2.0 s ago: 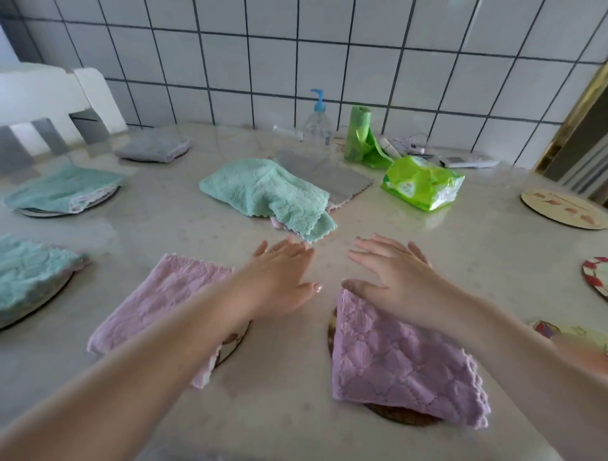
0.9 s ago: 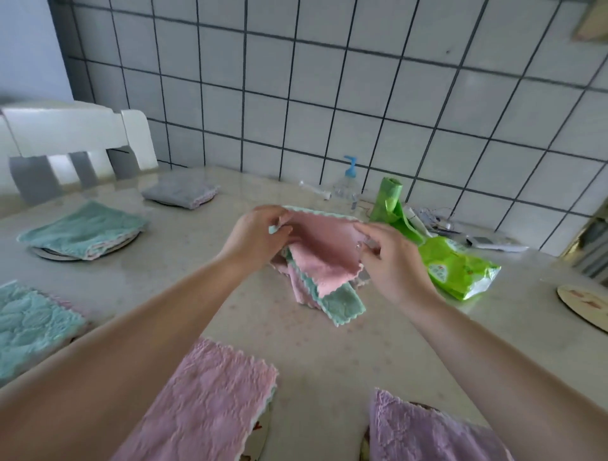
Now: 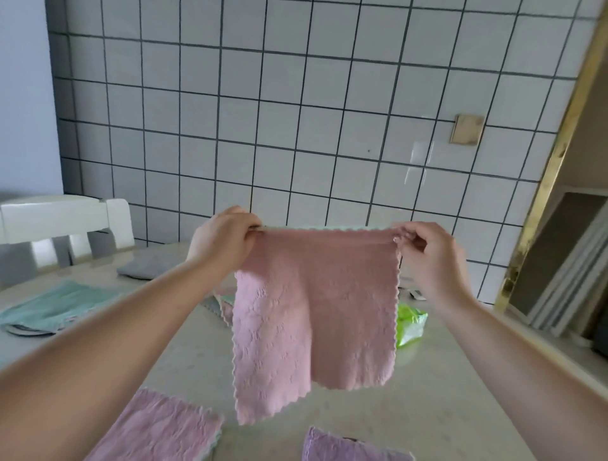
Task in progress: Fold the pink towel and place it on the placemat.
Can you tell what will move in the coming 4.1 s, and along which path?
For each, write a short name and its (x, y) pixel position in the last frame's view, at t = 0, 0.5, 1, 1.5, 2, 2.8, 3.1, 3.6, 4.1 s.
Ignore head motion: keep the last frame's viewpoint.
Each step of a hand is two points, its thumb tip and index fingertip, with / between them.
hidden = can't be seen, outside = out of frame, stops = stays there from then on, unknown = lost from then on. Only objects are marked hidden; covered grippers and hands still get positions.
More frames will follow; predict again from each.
pink and mint towel: (315, 314) (350, 265) (377, 408) (374, 402) (371, 392) (373, 395) (366, 393) (360, 366) (362, 351)
left hand: (253, 225)/(262, 225) (278, 207)/(283, 210) (306, 375)/(297, 375) (310, 350)/(311, 340) (310, 339)/(309, 311) (364, 400)/(359, 363) (336, 376)/(329, 344) (342, 391)/(343, 396) (336, 382)/(344, 395)
right hand: (398, 237)/(389, 225) (450, 243)/(444, 234) (477, 391)/(481, 410) (452, 391)/(456, 409) (442, 377)/(447, 389) (394, 399)/(407, 373) (400, 397)/(408, 371) (357, 371)/(358, 361) (372, 353)/(378, 353)

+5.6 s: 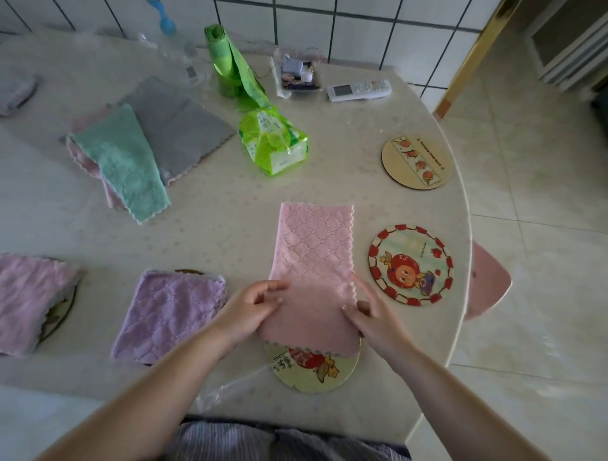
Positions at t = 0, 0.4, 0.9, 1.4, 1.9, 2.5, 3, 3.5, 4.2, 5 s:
pink and mint towel: (314, 278) (313, 281) (315, 254) (315, 252) (314, 243) (313, 248) (320, 267) (311, 336) (314, 333) (315, 347)
left hand: (283, 295)/(292, 282) (264, 331)/(283, 315) (284, 247)/(289, 252) (287, 215)/(291, 225) (309, 245)/(318, 231) (275, 224)/(265, 203) (291, 248)/(291, 244) (277, 328)/(276, 317) (292, 368)/(284, 330) (130, 230)/(131, 210)
right hand: (340, 301)/(344, 269) (352, 331)/(333, 322) (349, 257)/(344, 268) (345, 224)/(342, 235) (314, 240)/(314, 218) (346, 237)/(359, 218) (348, 253)/(354, 248) (340, 328)/(343, 319) (312, 360)/(328, 321) (146, 239)/(149, 218)

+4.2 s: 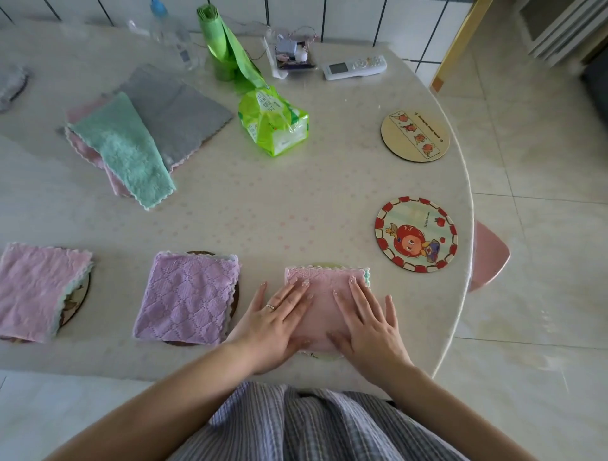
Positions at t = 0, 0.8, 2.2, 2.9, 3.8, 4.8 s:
pink and mint towel: (325, 306) (328, 320) stops
pink and mint towel: (121, 147) (121, 147) (191, 170) (279, 167) (290, 230) (289, 226)
left hand: (309, 336)/(298, 303) (139, 215)/(137, 196) (161, 151)/(166, 144) (197, 121)/(200, 123) (219, 234)/(222, 235) (222, 192)/(218, 198)
right hand: (328, 326)/(340, 291) (157, 222)/(157, 203) (218, 166)/(210, 148) (350, 96)/(351, 98) (372, 228)/(376, 240) (345, 181)/(346, 191)

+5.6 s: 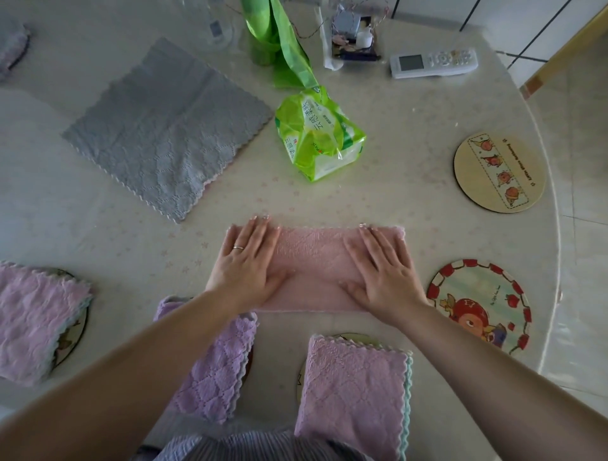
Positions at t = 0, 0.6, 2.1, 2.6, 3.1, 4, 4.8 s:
pink and mint towel: (313, 268) (308, 269) (396, 265) (379, 304) (375, 278) (365, 229) (365, 229)
left hand: (288, 269)/(272, 227) (315, 305)/(322, 290) (358, 243)/(365, 239) (327, 306)/(344, 308) (338, 306)/(352, 291) (327, 207)/(314, 206) (348, 231)/(335, 197)
right hand: (343, 278)/(351, 240) (319, 231)/(316, 219) (418, 251)/(427, 228) (421, 316)/(407, 297) (404, 294)/(402, 287) (403, 220)/(403, 223) (365, 235)/(379, 198)

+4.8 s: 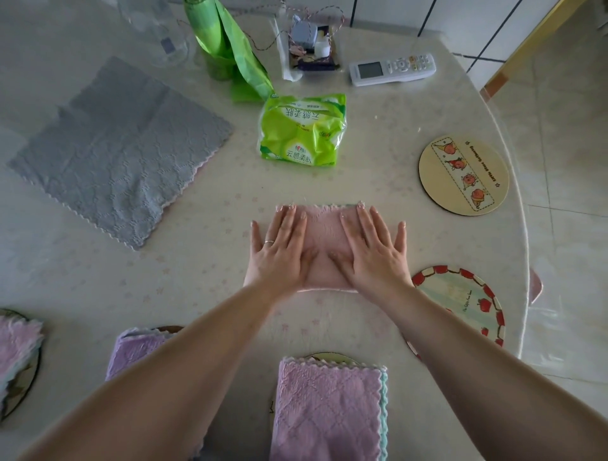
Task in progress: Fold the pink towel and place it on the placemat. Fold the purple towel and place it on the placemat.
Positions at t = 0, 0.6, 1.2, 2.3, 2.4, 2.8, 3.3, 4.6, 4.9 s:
pink and mint towel: (325, 247) (319, 259) (426, 332) (461, 318) (457, 316) (453, 323) (461, 318) stops
purple and grey towel: (122, 150) (122, 150) (122, 150) (122, 150) (122, 150) (122, 150) (122, 150) (160, 160) (195, 192)
left hand: (314, 247)/(301, 211) (297, 250)/(289, 240) (378, 314)/(361, 311) (459, 366)/(446, 329) (454, 364)/(450, 314) (420, 340)/(434, 307) (172, 289)/(177, 277) (89, 232)/(85, 201) (14, 230)/(34, 212)
right hand: (332, 249)/(345, 210) (348, 251)/(353, 241) (464, 316)/(468, 325) (458, 338)/(462, 302) (451, 338)/(459, 304) (474, 332)/(481, 301) (268, 316)/(264, 282) (137, 243)/(130, 217) (214, 238)/(195, 226)

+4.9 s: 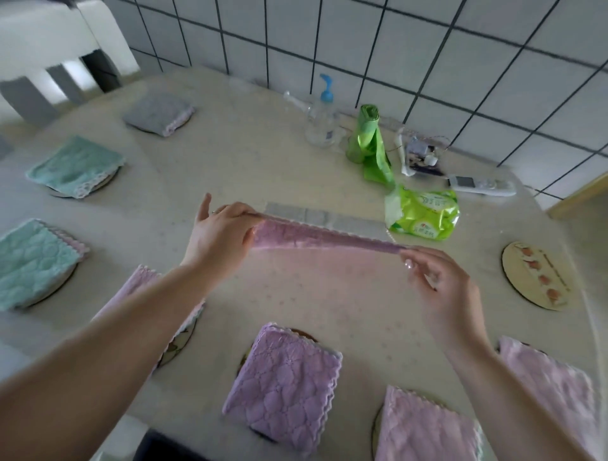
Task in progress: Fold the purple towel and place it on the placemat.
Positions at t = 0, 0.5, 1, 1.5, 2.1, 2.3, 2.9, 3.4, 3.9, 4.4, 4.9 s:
purple and grey towel: (323, 233) (358, 249) (399, 257) (373, 319) (363, 313) (360, 313) (362, 313) (361, 311) (361, 311) (359, 305) (341, 300)
left hand: (248, 226)/(262, 218) (279, 214)/(293, 209) (335, 276)/(338, 275) (320, 326)/(326, 326) (320, 274)/(327, 270) (320, 269)/(323, 264) (323, 268)/(324, 253) (379, 317)/(376, 293) (342, 300)/(324, 264) (383, 338)/(389, 337) (333, 291)/(338, 294)
right hand: (408, 264)/(398, 253) (516, 267)/(502, 250) (603, 361)/(599, 345) (498, 387)/(491, 376) (467, 300)/(455, 291) (460, 295)/(449, 288) (457, 292)/(447, 284) (386, 312)/(384, 288) (432, 324)/(437, 299) (398, 282)/(386, 279) (397, 290)/(382, 288)

